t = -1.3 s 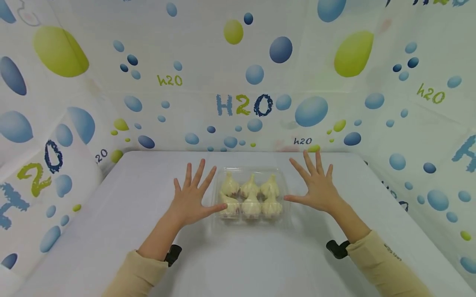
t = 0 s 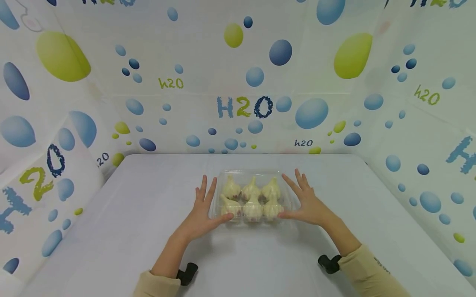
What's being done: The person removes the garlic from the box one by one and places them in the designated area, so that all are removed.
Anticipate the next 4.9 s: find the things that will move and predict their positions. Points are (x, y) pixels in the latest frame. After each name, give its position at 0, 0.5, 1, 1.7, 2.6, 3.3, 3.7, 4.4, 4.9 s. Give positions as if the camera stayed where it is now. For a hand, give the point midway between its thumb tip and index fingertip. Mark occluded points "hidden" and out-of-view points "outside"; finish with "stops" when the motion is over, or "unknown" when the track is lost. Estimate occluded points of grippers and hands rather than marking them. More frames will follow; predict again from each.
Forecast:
right hand: (275, 195) (272, 200) (271, 202) (271, 201) (273, 199) (273, 194) (273, 188) (272, 183) (271, 181)

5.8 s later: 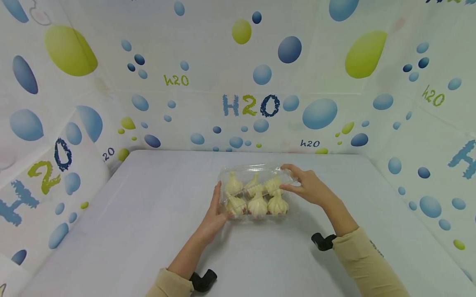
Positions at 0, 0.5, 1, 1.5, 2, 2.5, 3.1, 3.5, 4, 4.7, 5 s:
clear plastic clamshell box: (257, 193) (256, 192) (257, 188) (256, 184) (257, 181) (256, 180) (256, 183) (257, 187) stops
right hand: (274, 178) (281, 167) (282, 155) (282, 151) (285, 146) (280, 148) (278, 156) (277, 162) (278, 164) (274, 158) (272, 159)

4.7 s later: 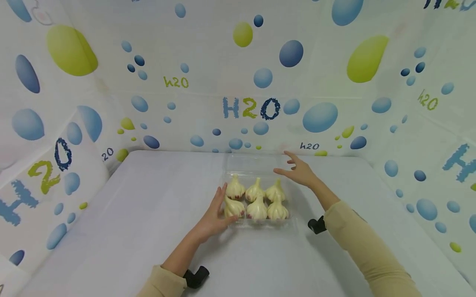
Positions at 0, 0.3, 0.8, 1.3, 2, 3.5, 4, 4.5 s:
right hand: (274, 160) (272, 160) (260, 163) (248, 168) (232, 176) (224, 184) stops

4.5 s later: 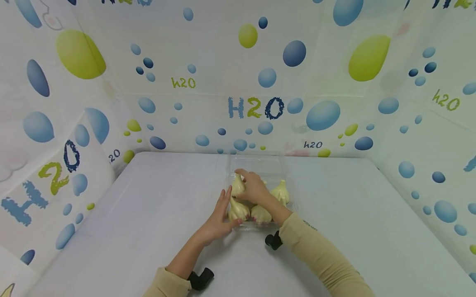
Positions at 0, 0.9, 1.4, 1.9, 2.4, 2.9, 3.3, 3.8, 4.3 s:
white garlic bulb: (238, 186) (239, 180) (250, 177) (260, 176) (271, 174) (284, 174) (296, 173) (306, 175) (312, 179)
right hand: (229, 184) (232, 176) (242, 174) (253, 172) (264, 171) (278, 170) (290, 169) (300, 170) (306, 175)

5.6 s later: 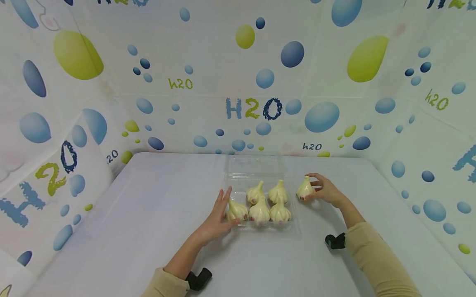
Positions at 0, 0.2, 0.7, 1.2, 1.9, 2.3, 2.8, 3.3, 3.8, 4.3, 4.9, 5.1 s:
right hand: (300, 186) (299, 187) (298, 187) (304, 181) (309, 175) (305, 173) (293, 174) (281, 175) (269, 173) (260, 175) (251, 183) (250, 184)

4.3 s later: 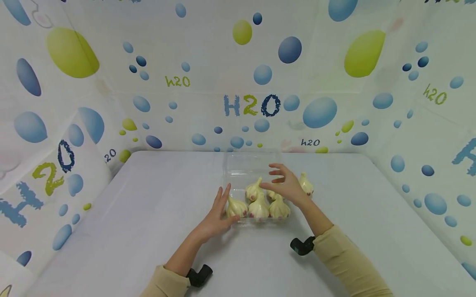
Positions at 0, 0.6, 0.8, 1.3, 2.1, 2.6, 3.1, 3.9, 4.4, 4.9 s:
white garlic bulb: (254, 191) (254, 191) (254, 191) (252, 192) (249, 191) (250, 188) (252, 182) (263, 177) (272, 176) (284, 177)
right hand: (259, 174) (250, 182) (248, 184) (244, 186) (239, 186) (240, 184) (243, 177) (255, 172) (266, 169) (278, 171)

